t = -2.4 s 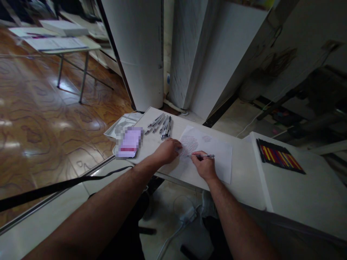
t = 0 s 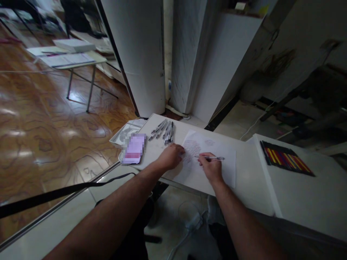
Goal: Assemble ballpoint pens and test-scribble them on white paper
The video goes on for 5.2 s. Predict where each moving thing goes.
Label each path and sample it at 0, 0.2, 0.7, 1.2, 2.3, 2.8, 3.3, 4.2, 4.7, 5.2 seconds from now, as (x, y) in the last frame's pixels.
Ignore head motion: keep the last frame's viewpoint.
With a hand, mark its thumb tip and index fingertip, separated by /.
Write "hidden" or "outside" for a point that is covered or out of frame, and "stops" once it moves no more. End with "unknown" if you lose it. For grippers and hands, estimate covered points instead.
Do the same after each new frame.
gray pen with dark tip: (211, 158) (213, 155) (198, 151) (200, 146) (200, 145) (193, 144) (192, 142) (220, 147) (264, 149) hidden
left hand: (180, 158)/(186, 154) (181, 158)/(186, 155) (190, 154)/(192, 155) (195, 157)/(195, 155) (196, 157)/(196, 158) (195, 153)/(192, 153) (198, 152)/(195, 152) (218, 160)/(217, 159) (210, 169)/(211, 163) (210, 169)/(211, 162)
right hand: (201, 156)/(199, 155) (204, 153)/(203, 148) (202, 153)/(199, 142) (201, 150)/(199, 143) (201, 151)/(198, 144) (197, 153)/(200, 144) (197, 156)/(197, 155) (224, 160)/(223, 160) (265, 159)/(265, 159) (278, 158)/(278, 160)

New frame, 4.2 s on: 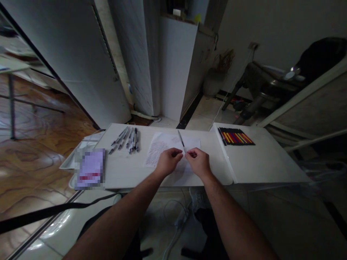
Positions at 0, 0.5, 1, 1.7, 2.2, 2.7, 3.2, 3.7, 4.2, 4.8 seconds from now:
gray pen with dark tip: (182, 142) (220, 135) hidden hidden hidden hidden hidden hidden hidden hidden
left hand: (183, 155)/(182, 154) (180, 164)/(180, 159) (180, 165)/(180, 158) (179, 165)/(180, 159) (167, 162)/(168, 158) (148, 155)/(147, 151) (145, 154)/(143, 153) (141, 150)/(138, 145) (141, 151)/(139, 151) (137, 152)/(136, 151)
right hand: (187, 153)/(187, 154) (222, 142)/(222, 142) (231, 139)/(232, 140) (225, 142)/(226, 140) (179, 156)/(181, 149) (172, 161)/(175, 156) stops

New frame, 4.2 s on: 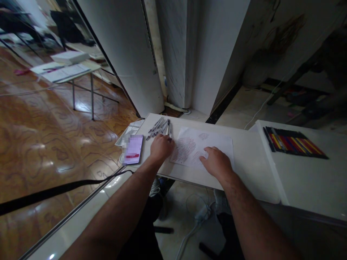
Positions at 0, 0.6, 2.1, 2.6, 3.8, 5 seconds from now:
white pen with black cap: (169, 129) (168, 131) (207, 145) stops
left hand: (172, 141)/(170, 140) (169, 142)/(167, 140) (197, 159)/(198, 157) (199, 157)/(197, 159) (196, 150)/(195, 152) (194, 154)/(198, 153)
right hand: (201, 156)/(204, 152) (201, 156)/(204, 152) (213, 136)/(212, 138) (217, 136)/(218, 138) (217, 136)/(215, 136) (215, 137)/(216, 136)

